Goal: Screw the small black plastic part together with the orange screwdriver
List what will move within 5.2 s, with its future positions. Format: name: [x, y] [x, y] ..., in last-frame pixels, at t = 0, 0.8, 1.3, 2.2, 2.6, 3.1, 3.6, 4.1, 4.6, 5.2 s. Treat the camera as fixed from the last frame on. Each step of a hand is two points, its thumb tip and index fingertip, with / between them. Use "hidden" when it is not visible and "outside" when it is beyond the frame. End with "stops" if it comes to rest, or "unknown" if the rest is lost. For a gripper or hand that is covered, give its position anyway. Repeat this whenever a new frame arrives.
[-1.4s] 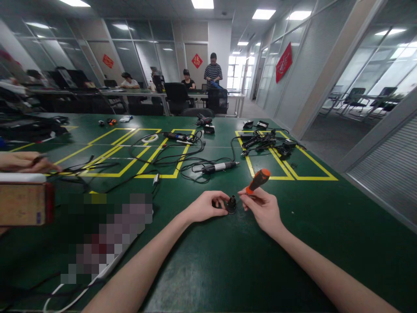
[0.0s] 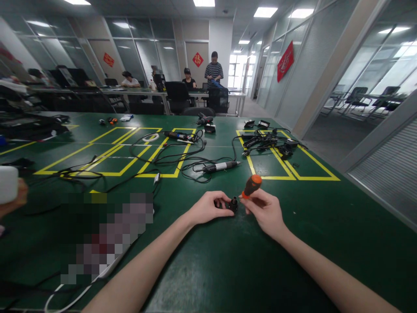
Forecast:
orange-handled screwdriver: [250, 187] [251, 182] [252, 182] [252, 181] [245, 178] [243, 178] [246, 180] [244, 179] [248, 178] [251, 183]

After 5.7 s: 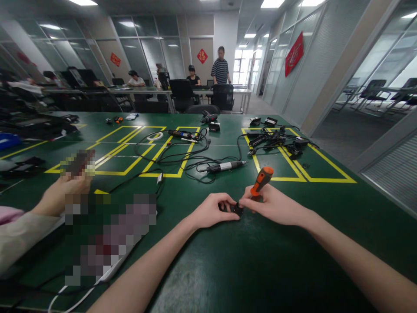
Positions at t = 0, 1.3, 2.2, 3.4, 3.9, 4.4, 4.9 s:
orange-handled screwdriver: [260, 183] [249, 183] [259, 191] [250, 178] [250, 177] [247, 175] [255, 184]
left hand: [241, 219]/[237, 209] [241, 220]/[237, 209] [241, 220]/[237, 209] [241, 219]/[238, 209] [240, 217]/[240, 204] [231, 208]/[237, 207] [234, 210]/[240, 205]
right hand: [241, 202]/[243, 209] [241, 208]/[241, 200] [246, 211]/[243, 202] [246, 202]/[241, 197] [246, 199]/[242, 195] [244, 195]/[242, 197] [248, 200]/[244, 203]

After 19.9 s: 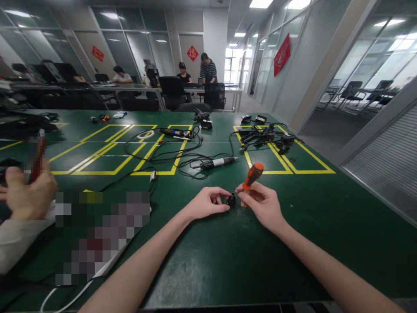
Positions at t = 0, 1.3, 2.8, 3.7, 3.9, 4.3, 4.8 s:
left hand: [231, 209]/[231, 199] [212, 212]/[210, 210] [232, 214]/[233, 199] stops

